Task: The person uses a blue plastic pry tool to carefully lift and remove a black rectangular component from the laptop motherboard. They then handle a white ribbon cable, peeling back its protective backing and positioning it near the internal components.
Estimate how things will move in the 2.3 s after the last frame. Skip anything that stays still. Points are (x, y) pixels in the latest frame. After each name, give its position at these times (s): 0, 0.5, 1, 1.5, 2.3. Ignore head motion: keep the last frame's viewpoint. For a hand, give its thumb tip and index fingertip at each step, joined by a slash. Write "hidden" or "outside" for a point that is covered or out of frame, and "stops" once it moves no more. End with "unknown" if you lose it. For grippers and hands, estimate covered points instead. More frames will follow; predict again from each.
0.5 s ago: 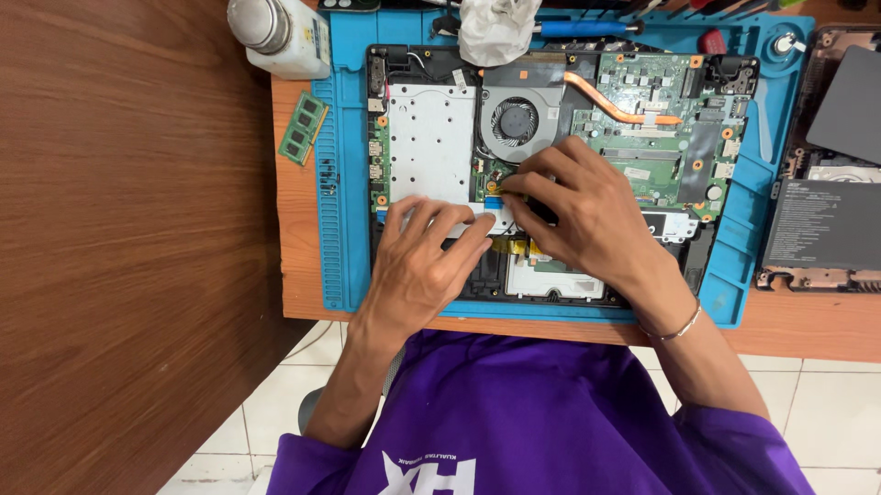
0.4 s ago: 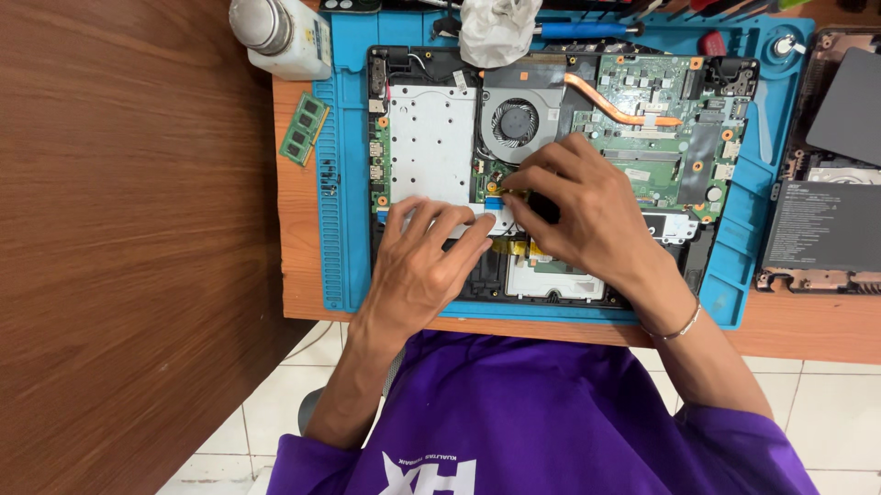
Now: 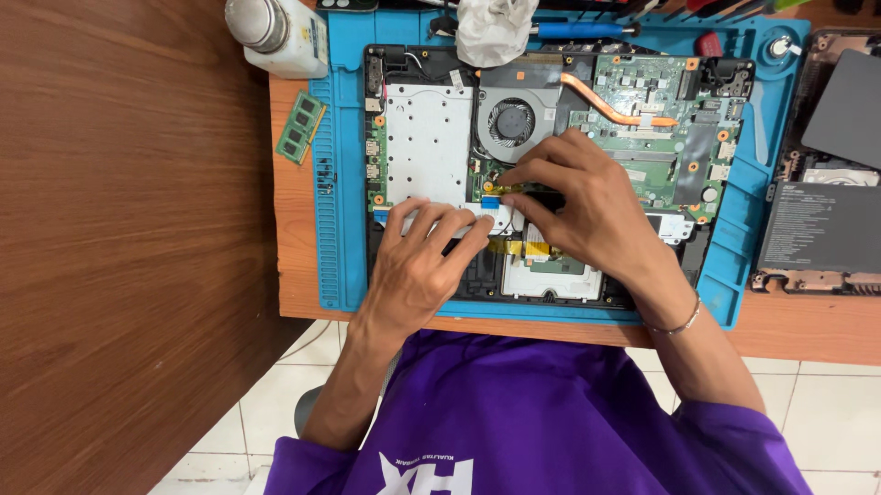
right hand: (506, 204)/(509, 184) (505, 218)/(511, 206) (506, 234)/(500, 218) (510, 201)/(516, 189) (514, 209)/(496, 186)

